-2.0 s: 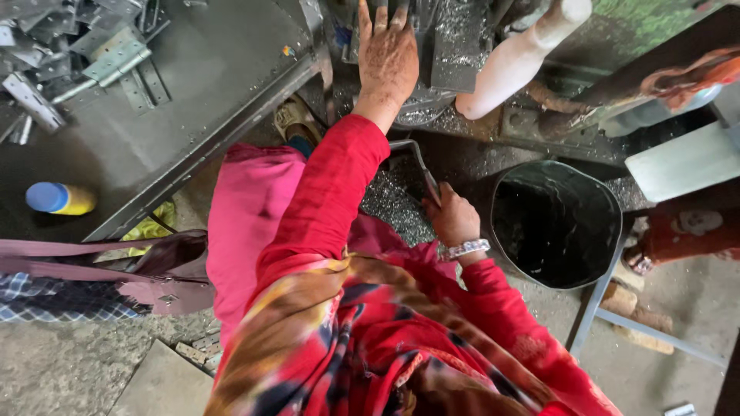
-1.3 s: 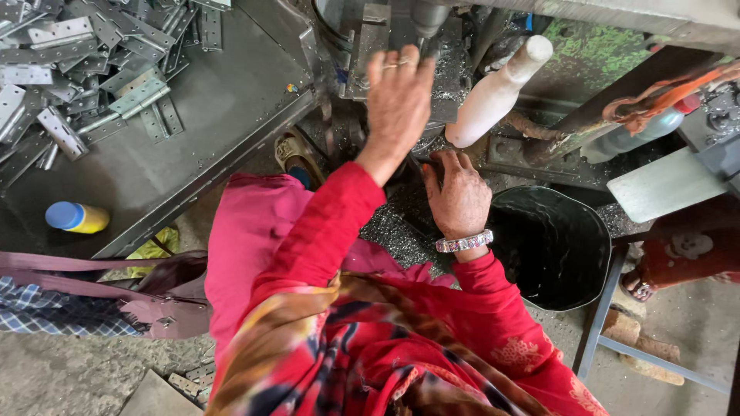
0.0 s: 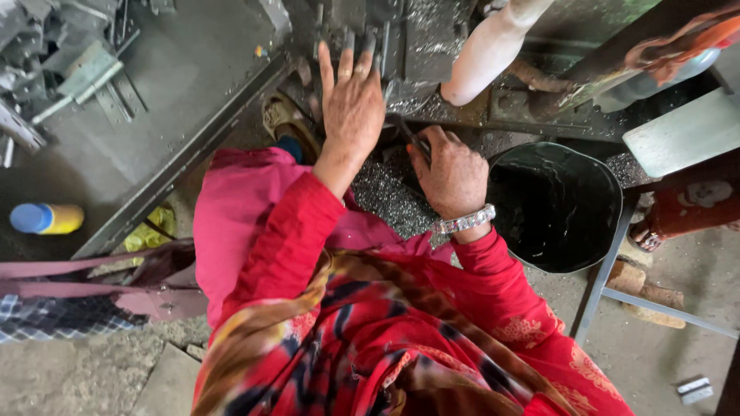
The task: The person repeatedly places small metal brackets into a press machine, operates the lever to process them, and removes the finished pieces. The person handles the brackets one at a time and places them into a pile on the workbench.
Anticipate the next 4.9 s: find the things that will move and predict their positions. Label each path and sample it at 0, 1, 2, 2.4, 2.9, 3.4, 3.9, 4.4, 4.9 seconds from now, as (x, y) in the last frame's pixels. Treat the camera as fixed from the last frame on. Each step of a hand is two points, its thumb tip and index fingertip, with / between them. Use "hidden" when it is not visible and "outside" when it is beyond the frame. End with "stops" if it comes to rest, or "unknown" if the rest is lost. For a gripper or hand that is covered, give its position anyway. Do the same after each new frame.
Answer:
bent metal press lever: (409, 135) (406, 159) (409, 153) (410, 153) (398, 154) (370, 126) (373, 121) (391, 123) (409, 129)
steel hinge bracket: (370, 49) (370, 27) (370, 30) (375, 21) hidden hidden hidden hidden hidden
steel hinge bracket: (91, 73) (91, 73) (91, 73) (91, 73) (99, 73) (107, 74) (115, 75) (257, 60) (358, 61)
left hand: (377, 85)/(370, 64) (380, 58)/(370, 45) (377, 59)/(374, 38) (380, 48)/(375, 35) (366, 29)/(365, 20) unknown
right hand: (409, 148)/(424, 139) (408, 181)/(426, 170) (409, 182)/(425, 174) (409, 187)/(429, 177) (401, 185)/(418, 173) (400, 125)/(407, 116) (397, 122)/(409, 111) (410, 124)/(428, 117) (410, 141)/(429, 133)

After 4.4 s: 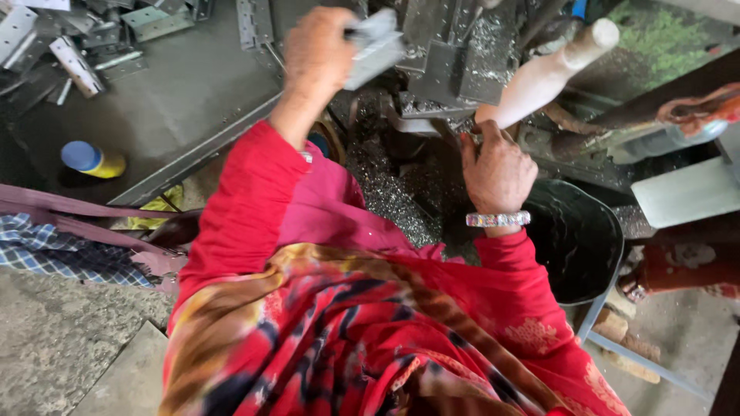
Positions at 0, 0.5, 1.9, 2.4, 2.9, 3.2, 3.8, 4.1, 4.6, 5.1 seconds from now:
bent metal press lever: (446, 133) (461, 141) (448, 164) (442, 162) (442, 167) (449, 146) (451, 148) (453, 148) (451, 153) (452, 154)
steel hinge bracket: (370, 49) (448, 68) (443, 23) (448, 20) (455, 14) (457, 50) (463, 41) (451, 65) (449, 42) (449, 30)
left hand: (351, 44)/(354, 29) (441, 105)/(436, 76) (448, 57)/(442, 33) (445, 53)/(442, 35) (451, 35)/(450, 17) (455, 92)/(437, 62) (462, 67)/(456, 56) (438, 97)/(439, 61) (439, 75)/(432, 58) (445, 67)/(440, 54)
right hand: (465, 136)/(482, 133) (460, 152)/(479, 148) (448, 188)/(468, 178) (443, 192)/(461, 184) (442, 193)/(460, 187) (460, 165)/(475, 148) (460, 157)/(470, 151) (457, 159)/(470, 150) (449, 179)/(466, 165) (448, 182)/(470, 170)

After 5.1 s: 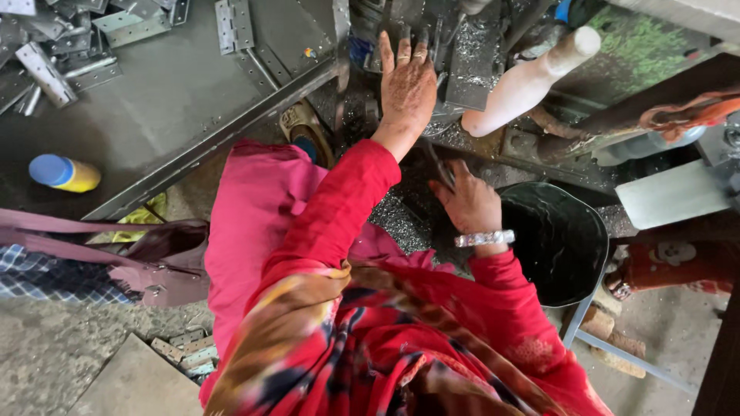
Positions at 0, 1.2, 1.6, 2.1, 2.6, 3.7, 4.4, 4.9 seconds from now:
bent metal press lever: (436, 162) (429, 167) (432, 169) (431, 174) (412, 148) (415, 155) (430, 147) (431, 145)
steel hinge bracket: (235, 25) (235, 25) (235, 25) (221, 22) (208, 19) (172, 34) (184, 64) (193, 84)
left hand: (427, 74)/(421, 61) (426, 64)/(418, 48) (426, 64)/(419, 45) (429, 49)/(428, 34) (258, 40)/(219, 32) (202, 50)/(194, 46) (229, 74)/(224, 56) (268, 100)/(268, 90)
right hand: (432, 190)/(454, 178) (428, 193)/(448, 185) (428, 199)/(447, 195) (428, 206)/(442, 197) (443, 150)/(453, 140) (449, 152)/(461, 150) (465, 153)/(481, 151) (472, 153)/(487, 152)

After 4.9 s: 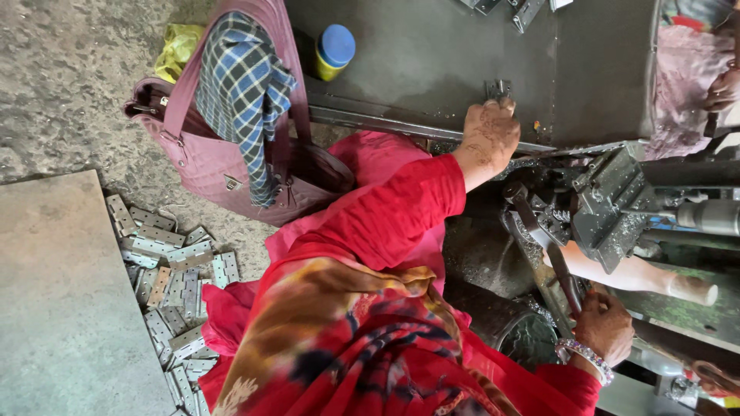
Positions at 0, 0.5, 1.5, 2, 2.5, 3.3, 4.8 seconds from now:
bent metal press lever: (554, 257) (547, 262) (561, 258) (583, 268) (592, 273) (584, 280) (537, 270)
steel hinge bracket: (498, 91) (512, 100) (544, 120) (562, 128) (600, 155) (638, 226) (642, 204)
left hand: (504, 138)/(507, 129) (526, 103)/(523, 92) (524, 112)/(526, 98) (520, 128)/(536, 99) (549, 143)/(566, 123) (591, 239)/(614, 212) (600, 213)/(600, 197)
right hand: (591, 292)/(595, 297) (580, 289)/(587, 293) (588, 282)/(592, 287) (600, 289)/(605, 291) (598, 291)/(602, 294) (577, 289)/(587, 290) (522, 286)/(537, 286)

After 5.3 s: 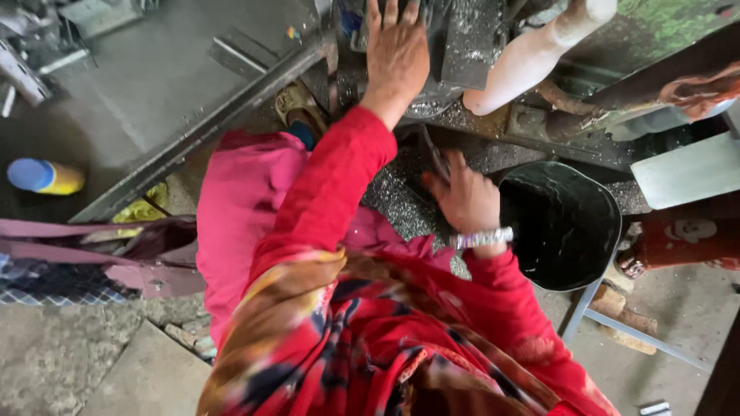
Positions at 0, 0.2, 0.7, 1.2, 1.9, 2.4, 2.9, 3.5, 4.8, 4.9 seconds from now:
bent metal press lever: (431, 148) (426, 161) (439, 144) (436, 138) (433, 132) (427, 160) (430, 159) (429, 161) (404, 125) (402, 124)
steel hinge bracket: (414, 12) outside (421, 67) (427, 24) (415, 38) (416, 24) (419, 15) (412, 20) hidden hidden
steel hinge bracket: (243, 55) (243, 55) (243, 55) (243, 55) (243, 55) (243, 55) (243, 55) (243, 55) (220, 51) (214, 46)
left hand: (423, 29)/(423, 4) (426, 19)/outside (408, 104)/(409, 75) (429, 53)/(431, 36) (420, 72)/(412, 55) (418, 63)/(410, 37) (419, 62)/(415, 40) (422, 52)/(414, 34) (214, 17)/(191, 13) (214, 23)/(198, 13)
right hand: (430, 184)/(453, 168) (427, 190)/(447, 177) (455, 134)/(471, 111) (450, 129)/(462, 121) (439, 143)/(455, 131) (423, 192)/(444, 182) (425, 192)/(445, 181) (427, 192)/(450, 172) (443, 116)/(454, 112) (442, 113)/(456, 110)

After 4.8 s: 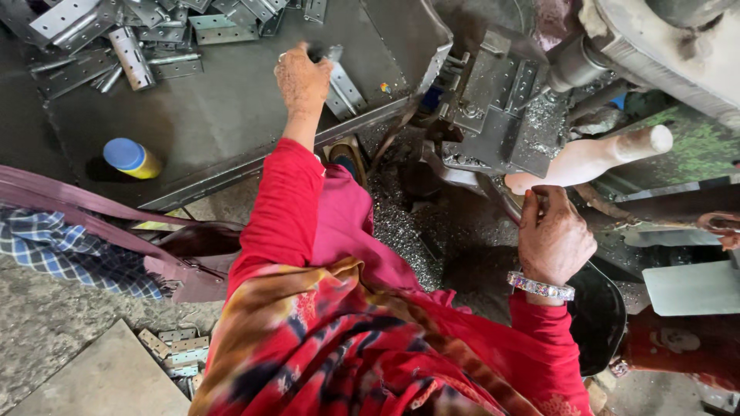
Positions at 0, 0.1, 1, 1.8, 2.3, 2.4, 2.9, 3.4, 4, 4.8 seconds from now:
bent metal press lever: (491, 190) (489, 188) (515, 193) (490, 215) (481, 218) (486, 220) (487, 211) (482, 216) (501, 210) (512, 202)
steel hinge bracket: (341, 88) (343, 85) (467, 108) (514, 116) (511, 107) (512, 108) (521, 97) (519, 93) (525, 93) (517, 111)
left hand: (335, 58)/(315, 48) (337, 63)/(326, 51) (429, 95)/(436, 75) (499, 132)/(495, 118) (498, 134)/(493, 124) (498, 135)/(495, 121) (502, 126)/(502, 110) (504, 119)/(503, 100) (512, 122)/(516, 91) (504, 145)/(501, 132)
right hand: (532, 191)/(541, 191) (531, 189)/(542, 189) (531, 193)/(551, 191) (487, 243)/(515, 228) (477, 239)/(498, 230) (476, 240)/(496, 234) (476, 240)/(496, 231) (476, 242)/(496, 235) (499, 228)/(522, 212) (522, 213)/(531, 208)

